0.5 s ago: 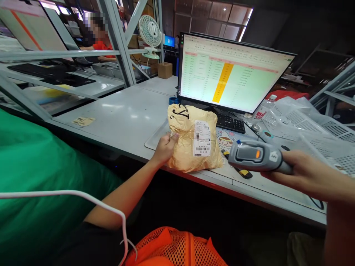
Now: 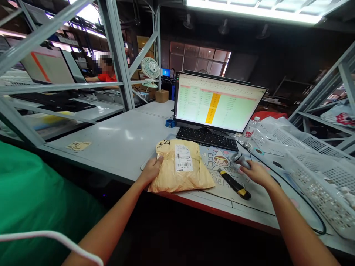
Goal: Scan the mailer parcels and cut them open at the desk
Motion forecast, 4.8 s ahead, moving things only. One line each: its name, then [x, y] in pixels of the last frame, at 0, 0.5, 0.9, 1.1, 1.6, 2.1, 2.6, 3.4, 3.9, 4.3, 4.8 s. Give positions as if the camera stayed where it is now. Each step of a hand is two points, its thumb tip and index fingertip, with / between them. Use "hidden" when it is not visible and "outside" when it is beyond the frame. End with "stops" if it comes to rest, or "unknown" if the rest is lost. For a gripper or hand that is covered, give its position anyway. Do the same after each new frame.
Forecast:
yellow mailer parcel with shipping label: [180, 168] [180, 168] [180, 169] [181, 168] [179, 167] [165, 132] [217, 174] [212, 169] [210, 167] [197, 166] [190, 159]
grey handheld barcode scanner: [242, 162] [258, 182] stops
black and yellow utility knife: [234, 184] [234, 184] [234, 184] [234, 184] [234, 184] [215, 168] [266, 151] [258, 168] [265, 155] [236, 180] [260, 208]
left hand: [166, 155]/[164, 167] [167, 157]/[166, 164] [167, 157]/[164, 165] [167, 157]/[165, 164] [164, 158]/[163, 162] [166, 147]/[162, 143] [221, 166]/[209, 157] [202, 148]/[200, 150] [192, 154]/[190, 155] [184, 144]/[180, 146] [201, 148]/[194, 148]
right hand: [240, 167]/[243, 167] [232, 143]/[236, 141] [216, 149]/[220, 144] [218, 148]/[221, 142] [215, 157]/[216, 149] [241, 175]/[245, 166] [241, 155]/[246, 134] [235, 159]/[241, 154] [253, 151]/[259, 156] [229, 176]/[233, 175] [210, 150]/[220, 134]

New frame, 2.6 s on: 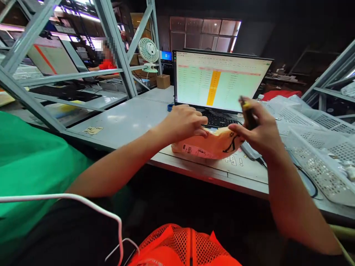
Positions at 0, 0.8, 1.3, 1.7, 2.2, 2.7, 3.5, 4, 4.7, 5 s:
yellow mailer parcel with shipping label: [208, 143] [204, 141] [200, 136] [190, 138] [186, 134] [184, 136] [186, 137] [182, 133] [179, 133] [179, 137]
black and yellow utility knife: [248, 116] [240, 132] [256, 127] [231, 154] [240, 162] stops
left hand: [211, 137]/[201, 129] [194, 122]/[193, 124] [183, 125]/[182, 126] [176, 118]/[174, 120] [194, 123]/[189, 124] [196, 119]/[195, 124] [196, 125]/[190, 128] [193, 112]/[192, 115] [195, 118]/[184, 116] [190, 112]/[180, 115]
right hand: [229, 125]/[237, 107] [225, 130]/[233, 127] [247, 126]/[255, 131] [226, 152]/[230, 152] [204, 125]/[215, 111] [197, 131]/[200, 118] [196, 129]/[198, 130] [194, 136]/[197, 143] [183, 161]/[186, 152] [189, 162]/[196, 171]

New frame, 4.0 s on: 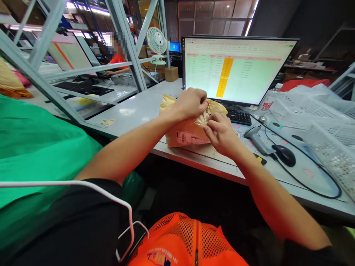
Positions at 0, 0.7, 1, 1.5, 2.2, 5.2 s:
yellow mailer parcel with shipping label: [190, 124] [187, 125] [187, 128] [191, 142] [196, 140] [91, 90]
left hand: [202, 102]/[201, 106] [204, 109]/[193, 107] [199, 103]/[188, 106] [203, 116]/[196, 115] [190, 134]/[191, 127] [45, 69]/[49, 82]
right hand: [203, 127]/[206, 134] [190, 152]/[194, 143] [197, 153]/[203, 162] [210, 160]/[217, 163] [191, 166]/[195, 169] [229, 130]/[232, 129]

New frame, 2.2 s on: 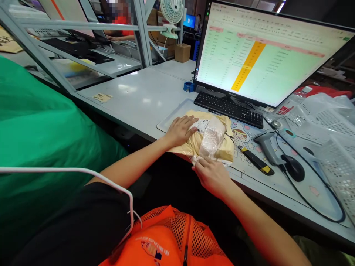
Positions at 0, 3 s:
yellow mailer parcel with shipping label: [202, 137] [75, 48]
left hand: [197, 129]/[198, 120] outside/[5, 19]
right hand: [194, 166]/[197, 169] [246, 133]/[247, 131]

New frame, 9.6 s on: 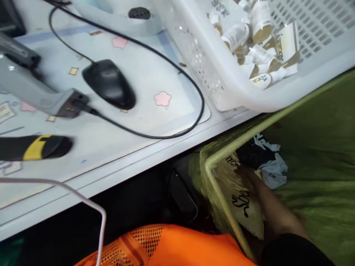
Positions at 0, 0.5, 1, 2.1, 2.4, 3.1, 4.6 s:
grey handheld barcode scanner: [30, 85] [30, 85] [30, 85] [1, 72] outside hidden outside

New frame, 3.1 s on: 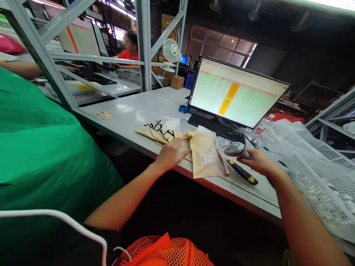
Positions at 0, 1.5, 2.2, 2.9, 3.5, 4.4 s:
grey handheld barcode scanner: [237, 150] [244, 151] [243, 163] [246, 151] [250, 158] [250, 158]
flat yellow and clear Sbeauty pouch: [160, 132] [219, 146] [213, 148] [193, 143] [180, 140] [180, 141]
crumpled yellow and clear Sbeauty pouch: [206, 153] [206, 153] [199, 169] [182, 164] [171, 161] [171, 163]
left hand: [188, 148]/[187, 137] [202, 139]/[200, 144] [207, 143]/[205, 147] unknown
right hand: [238, 159]/[238, 158] [241, 157]/[244, 153] [249, 176]/[247, 171] [243, 156]/[249, 153] [224, 139]/[227, 135] [216, 132]/[219, 130]

